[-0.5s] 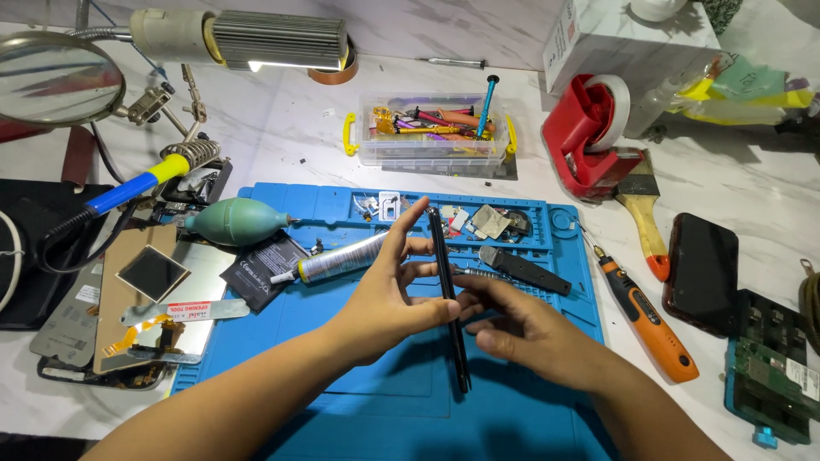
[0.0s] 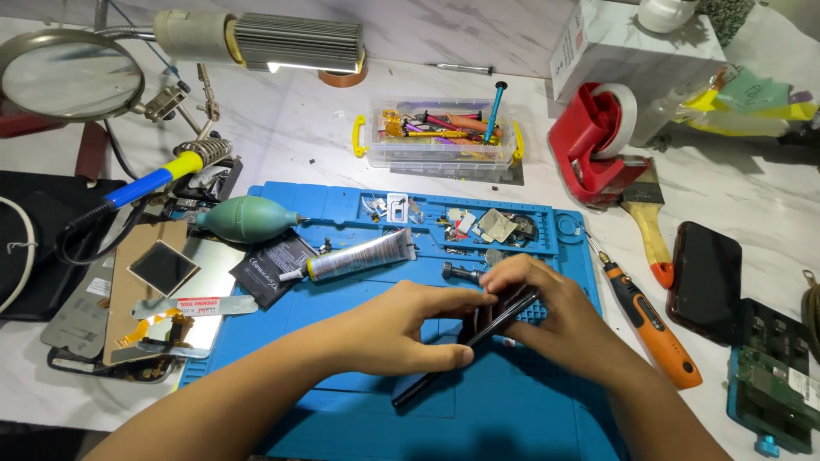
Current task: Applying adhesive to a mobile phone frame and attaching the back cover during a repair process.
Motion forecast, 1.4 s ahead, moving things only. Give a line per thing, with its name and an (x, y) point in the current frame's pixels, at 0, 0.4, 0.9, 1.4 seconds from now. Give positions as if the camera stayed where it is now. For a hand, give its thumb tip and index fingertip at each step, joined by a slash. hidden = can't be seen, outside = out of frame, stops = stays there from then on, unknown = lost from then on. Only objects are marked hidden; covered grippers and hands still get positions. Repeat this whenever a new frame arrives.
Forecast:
silver adhesive tube: (355, 257) (357, 254) (491, 322) (484, 306)
left hand: (464, 356)/(493, 300) (365, 272)/(351, 246) (473, 333)/(493, 288) (418, 299)/(418, 273)
right hand: (490, 325)/(490, 291) (498, 336)/(501, 317) (480, 374)/(480, 297) (495, 319)/(483, 304)

